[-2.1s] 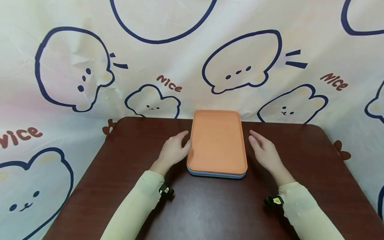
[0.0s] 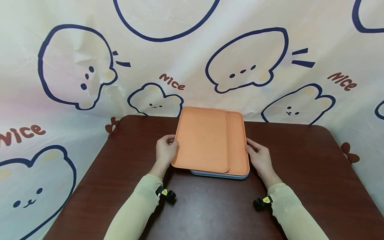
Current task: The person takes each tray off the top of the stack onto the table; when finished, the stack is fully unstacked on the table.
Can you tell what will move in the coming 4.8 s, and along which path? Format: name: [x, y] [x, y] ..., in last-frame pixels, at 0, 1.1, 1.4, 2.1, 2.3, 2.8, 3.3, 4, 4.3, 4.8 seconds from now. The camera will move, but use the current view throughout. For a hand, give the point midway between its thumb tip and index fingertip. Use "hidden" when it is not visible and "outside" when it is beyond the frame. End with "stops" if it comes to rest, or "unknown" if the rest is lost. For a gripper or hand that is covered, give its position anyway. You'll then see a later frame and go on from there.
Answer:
orange tray: [202, 139] [161, 135] [150, 137] [144, 140] stops
orange tray: [236, 143] [236, 143] [236, 143] [236, 143] [236, 143] [236, 143] [236, 143] [236, 143] [236, 143] [217, 141]
left hand: [173, 138] [130, 138] [121, 140] [114, 142] [114, 142] [114, 134] [136, 135] [172, 138] [183, 140] [190, 142]

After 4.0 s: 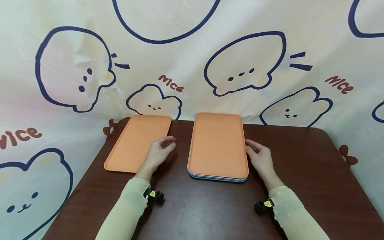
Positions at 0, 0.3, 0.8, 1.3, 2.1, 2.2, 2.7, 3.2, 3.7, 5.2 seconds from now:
orange tray: [218, 144] [218, 144] [218, 144] [211, 144] [194, 143] [192, 143] [189, 142] [188, 142] [196, 142] [231, 144]
green tray: hidden hidden hidden [210, 180] [190, 179] [189, 179] [185, 178] hidden hidden hidden
left hand: [171, 141] [182, 142] [189, 144] [183, 144] [165, 143] [163, 143] [159, 143] stops
right hand: [242, 142] [241, 142] [241, 143] [234, 143] [215, 142] [214, 142] [210, 142] [210, 142] [217, 141] [255, 143]

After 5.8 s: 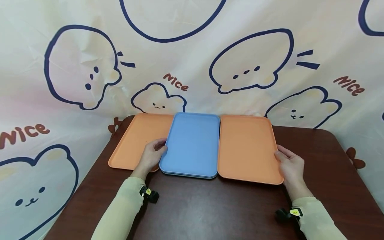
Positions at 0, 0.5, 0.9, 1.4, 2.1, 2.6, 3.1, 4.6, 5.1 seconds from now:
blue tray: [192, 143] [192, 143] [192, 143] [192, 143] [192, 143] [192, 143] [192, 143] [196, 141] [207, 141]
right hand: [272, 148] [271, 150] [270, 151] [270, 152] [261, 143] [234, 142] [218, 141] [218, 138] [230, 138]

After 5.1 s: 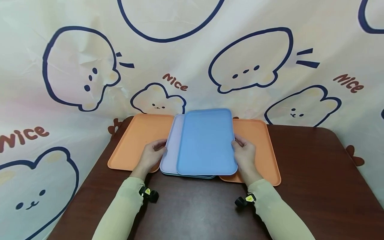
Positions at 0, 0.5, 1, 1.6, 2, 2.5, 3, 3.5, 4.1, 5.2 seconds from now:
blue tray: [208, 141] [225, 143] [253, 146] [283, 150] [298, 153] [311, 154] [310, 154] [308, 155] stops
right hand: [230, 137] [249, 139] [277, 143] [309, 147] [322, 149] [336, 151] [338, 152] [336, 155] [338, 153] [264, 141]

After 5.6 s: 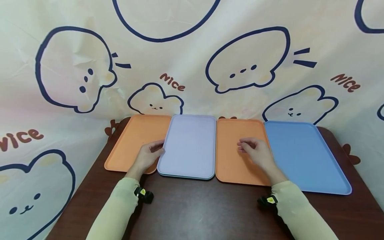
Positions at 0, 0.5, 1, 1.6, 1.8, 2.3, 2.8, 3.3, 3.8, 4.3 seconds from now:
lavender tray: [189, 145] [189, 145] [189, 145] [189, 145] [190, 144] [193, 144] [203, 145] [218, 147] [227, 154] [228, 177]
right hand: [237, 141] [217, 144] [210, 144] [210, 145] [211, 144] [214, 143] [225, 144] [240, 142] [246, 141] [242, 150]

